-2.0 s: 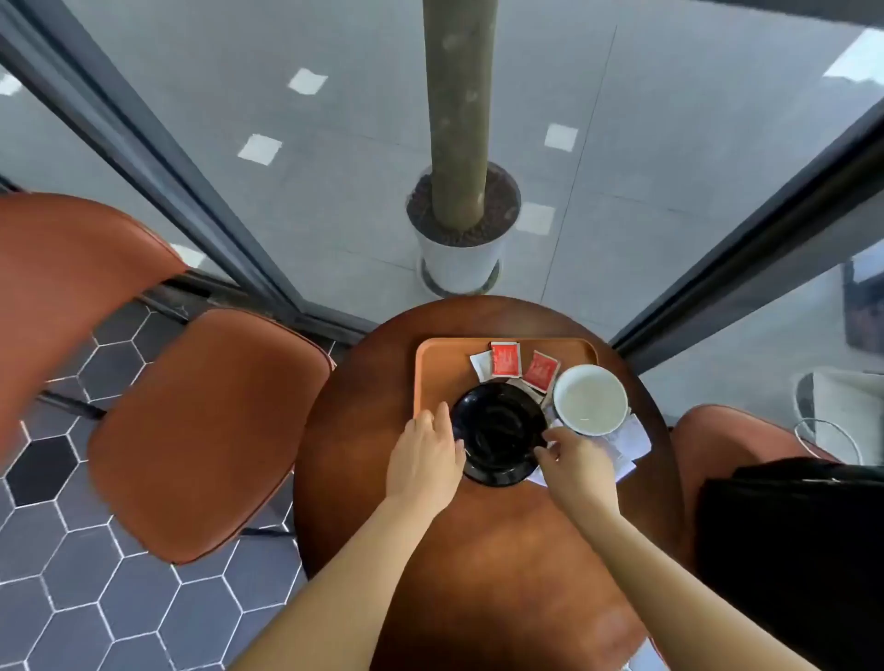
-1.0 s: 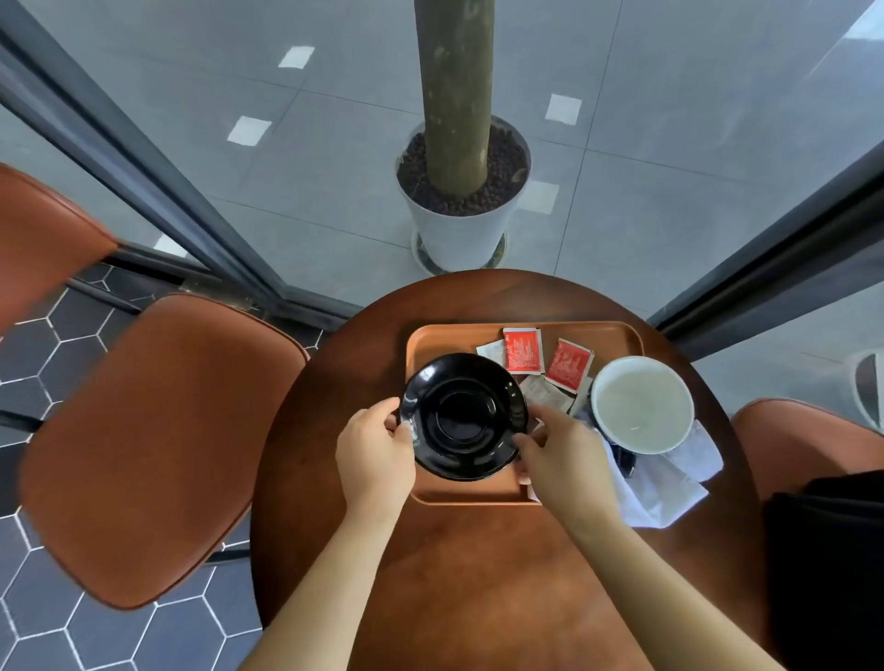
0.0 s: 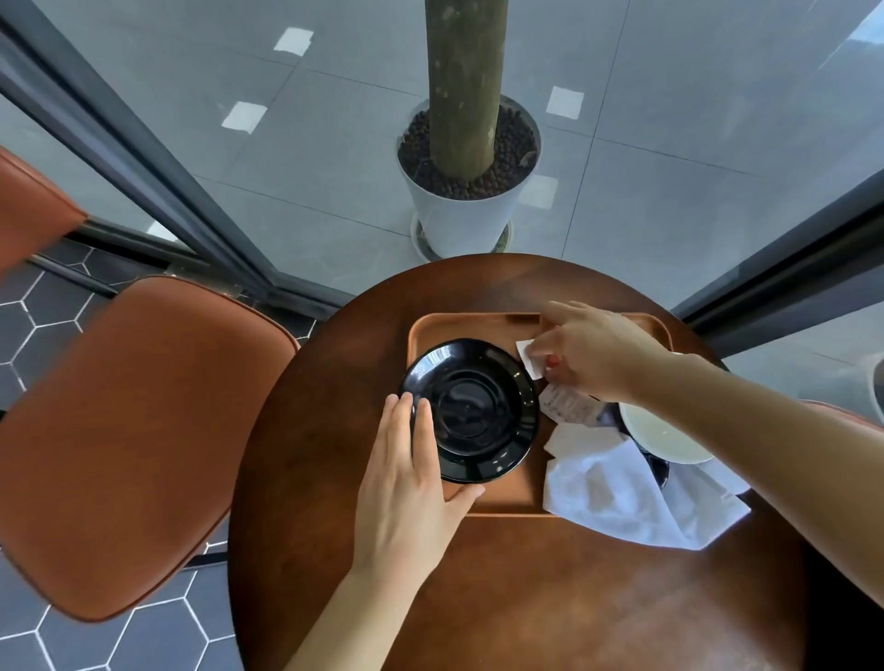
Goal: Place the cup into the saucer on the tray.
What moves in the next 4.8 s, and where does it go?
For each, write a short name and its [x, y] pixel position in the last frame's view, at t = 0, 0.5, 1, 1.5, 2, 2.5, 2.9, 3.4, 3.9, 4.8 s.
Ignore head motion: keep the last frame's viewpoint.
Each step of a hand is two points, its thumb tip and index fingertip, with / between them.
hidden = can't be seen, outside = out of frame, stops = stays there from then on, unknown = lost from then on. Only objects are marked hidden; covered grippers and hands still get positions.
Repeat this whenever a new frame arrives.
black saucer: [468, 411] [469, 385] [469, 368] [468, 368] [462, 375] stops
black cup with white inside: [668, 433] [668, 433] [668, 433] [668, 433] [668, 433] [684, 413] [679, 402] [614, 366] [487, 355] [466, 353]
red and white sachets: [539, 360] hidden hidden hidden [570, 346] stops
left hand: [480, 497]/[419, 410] [476, 466]/[414, 386] [468, 437]/[416, 358] [461, 443]/[410, 375] [513, 449]/[498, 413] [420, 455]/[370, 415] [408, 454]/[380, 419] stops
right hand: [539, 372]/[523, 364] [518, 349]/[517, 329] [525, 351]/[523, 332] [524, 340]/[525, 315] [738, 393]/[744, 393] [689, 438]/[686, 477] [698, 441]/[705, 445] [649, 405]/[656, 399] [523, 384]/[533, 377] [481, 384]/[496, 361]

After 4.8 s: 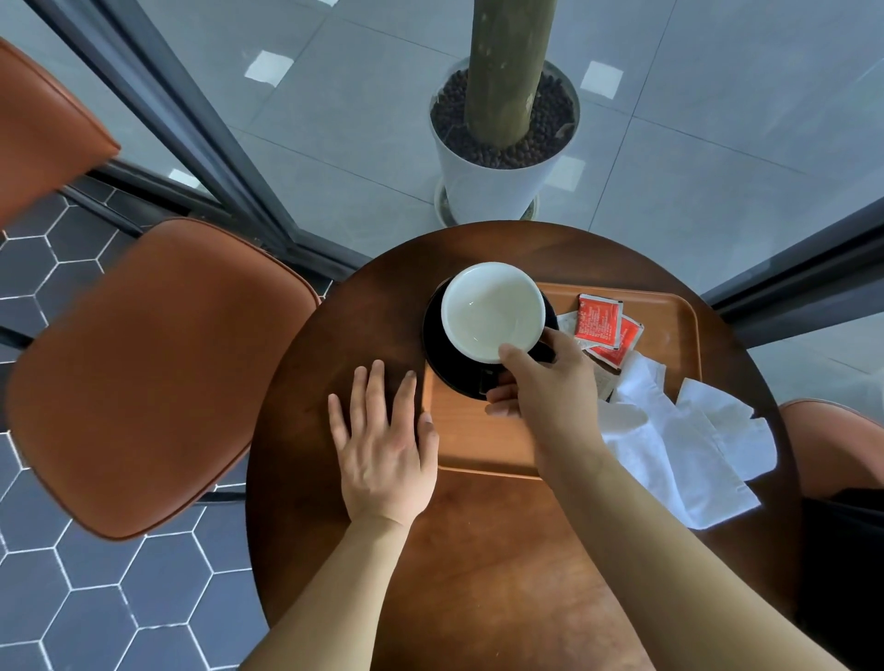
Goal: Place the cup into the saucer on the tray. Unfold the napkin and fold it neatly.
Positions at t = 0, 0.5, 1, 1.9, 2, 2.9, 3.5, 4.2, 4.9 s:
white cloth napkin: [681, 443] [681, 443] [681, 443] [681, 443] [681, 443] [681, 443] [677, 461] [691, 620] [418, 669]
left hand: [421, 411]/[404, 375] [420, 411]/[403, 375] [422, 410]/[404, 375] [420, 411]/[403, 375] [420, 411]/[403, 375] [449, 435]/[440, 403] [609, 446]/[585, 388] [517, 528]/[511, 506] [309, 587]/[334, 599]
right hand: [505, 347]/[521, 327] [508, 357]/[524, 338] [509, 357]/[523, 339] [511, 349]/[525, 335] [511, 350]/[526, 332] [624, 379]/[623, 370] [671, 466]/[691, 409] [695, 535]/[724, 537] [512, 621]/[520, 555]

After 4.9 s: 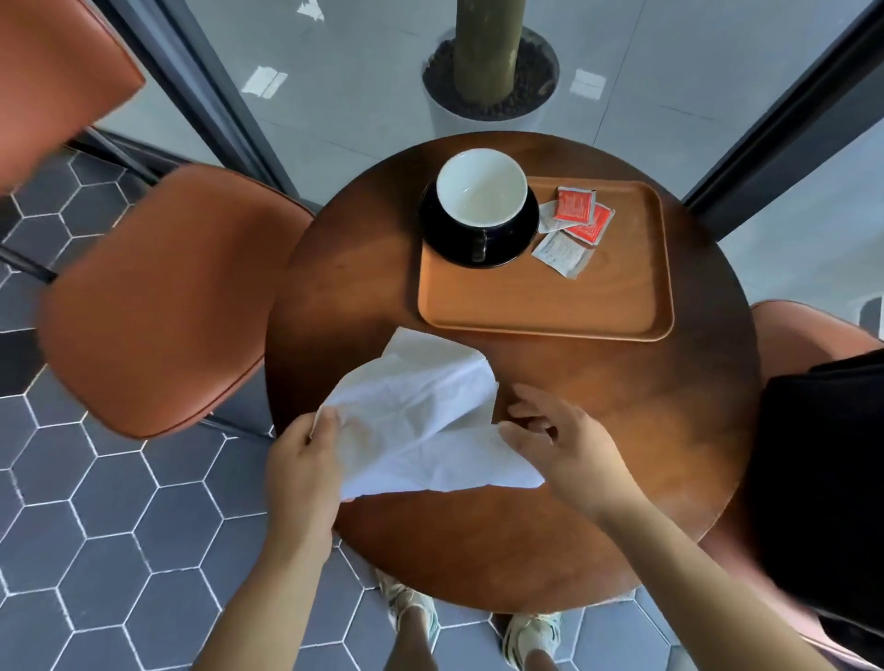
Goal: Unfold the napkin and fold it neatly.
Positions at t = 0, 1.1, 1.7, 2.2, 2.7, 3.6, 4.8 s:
white cloth napkin: [421, 418] [501, 449] [522, 381] [542, 387] [543, 420] [518, 402] [479, 494]
left hand: [325, 409]/[347, 416] [346, 377]/[346, 370] [308, 401]/[328, 376] [390, 364]/[399, 351] [345, 348]/[334, 333] [330, 330]/[319, 312] [279, 490]/[278, 488]
right hand: [503, 427]/[509, 386] [522, 357]/[536, 361] [664, 339]/[668, 332] [637, 366]/[662, 311] [668, 381]/[698, 315] [676, 271]/[661, 279] [649, 509]/[647, 506]

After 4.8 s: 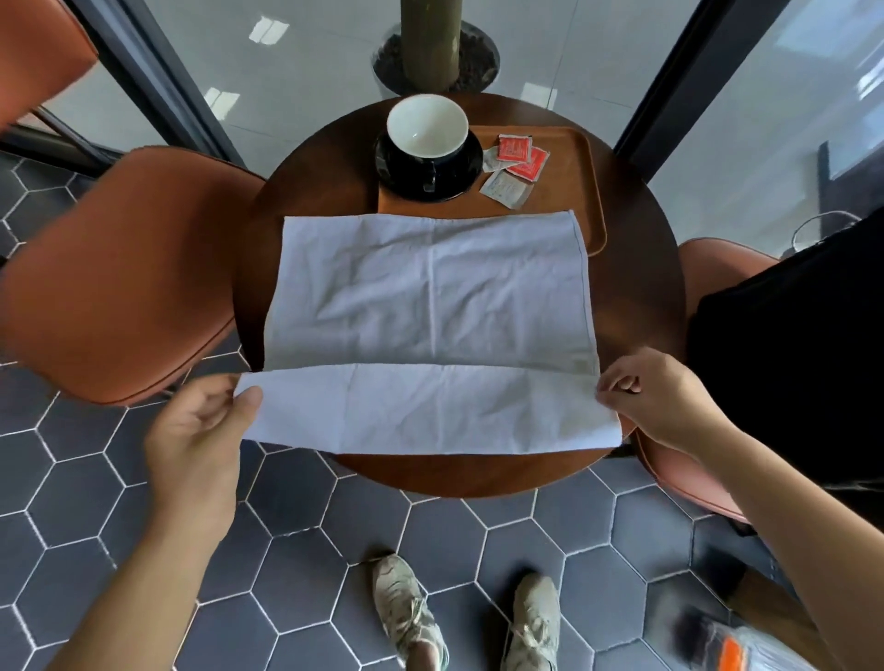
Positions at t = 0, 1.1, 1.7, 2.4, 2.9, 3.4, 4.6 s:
white cloth napkin: [432, 332] [448, 371] [434, 340] [430, 303] [433, 302] [437, 327] [448, 361]
left hand: [252, 389]/[251, 377] [230, 473]/[232, 467] [214, 369]/[210, 363] [248, 251]/[246, 247] [278, 272]/[254, 249] [377, 372]/[348, 320] [283, 298]/[275, 292]
right hand: [597, 398]/[594, 393] [648, 418]/[650, 413] [641, 321]/[641, 316] [569, 207]/[568, 217] [562, 218]/[576, 207] [468, 358]/[483, 301] [583, 277]/[582, 273]

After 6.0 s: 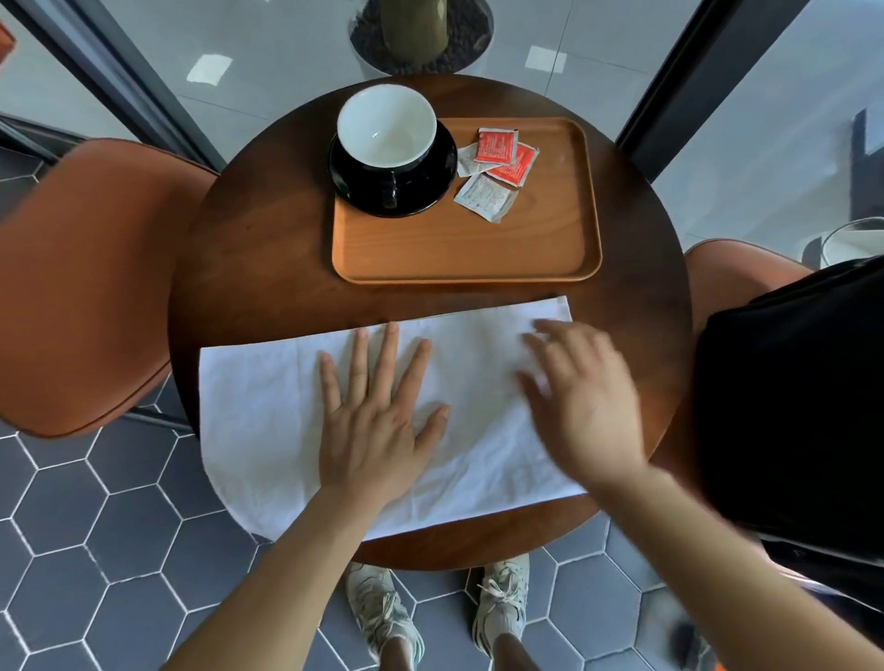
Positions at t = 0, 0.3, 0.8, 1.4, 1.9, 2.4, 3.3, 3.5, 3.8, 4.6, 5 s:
white cloth napkin: [401, 422] [402, 418] [406, 422] [407, 419] [389, 435] [418, 439] [505, 407] [506, 406] [516, 403] [499, 408] [496, 404]
left hand: [439, 407]/[417, 343] [435, 403]/[415, 341] [280, 451]/[216, 425] [228, 530]/[227, 516] [186, 514]/[201, 499] [293, 473]/[313, 464] [590, 473]/[611, 466] [617, 460]/[609, 467] [505, 393]/[471, 342] [490, 392]/[450, 328] [481, 482]/[462, 407]
right hand: [524, 366]/[532, 337] [482, 436]/[501, 364] [504, 437]/[529, 361] [482, 436]/[507, 358] [415, 410]/[427, 371] [271, 353]/[289, 330] [557, 318]/[550, 322] [555, 320]/[557, 332] [568, 328]/[572, 303] [518, 403]/[537, 335] [519, 404]/[537, 337]

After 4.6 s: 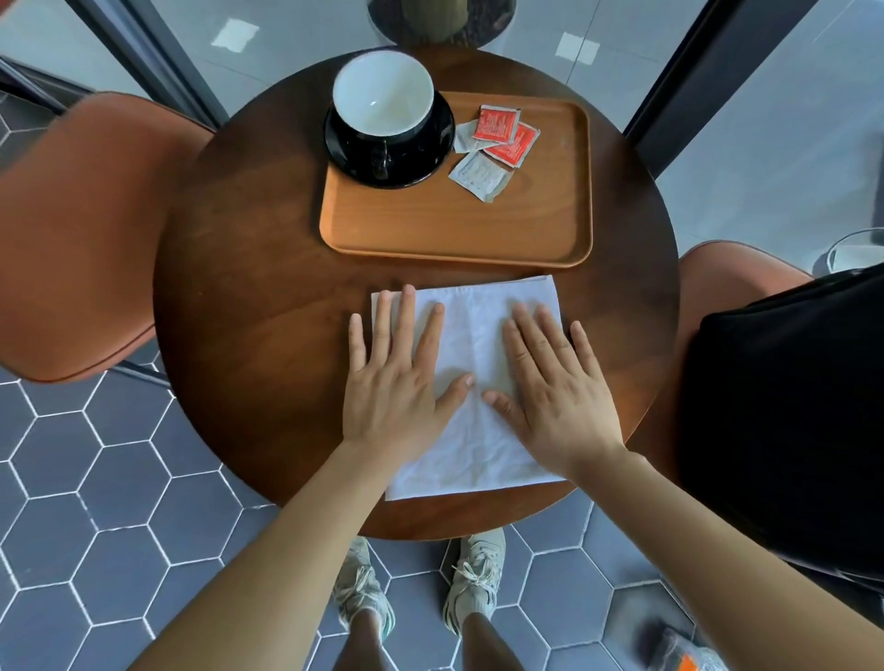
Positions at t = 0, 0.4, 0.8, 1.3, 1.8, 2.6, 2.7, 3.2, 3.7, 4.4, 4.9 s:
left hand: [465, 371]/[431, 304] [447, 458]/[436, 383] [438, 475]/[427, 399] [382, 458]/[392, 477] [412, 489]/[405, 412] [384, 412]/[377, 385] [383, 408]/[373, 382] [373, 407]/[379, 384] [450, 408]/[428, 346] [454, 404]/[418, 340] [453, 405]/[418, 342]
right hand: [491, 384]/[519, 319] [493, 385]/[518, 320] [503, 408]/[517, 348] [526, 489]/[535, 445] [566, 439]/[555, 434] [547, 358]/[554, 355] [548, 355]/[555, 354] [542, 348]/[553, 345] [494, 406]/[485, 360] [481, 401]/[511, 329] [485, 407]/[512, 330]

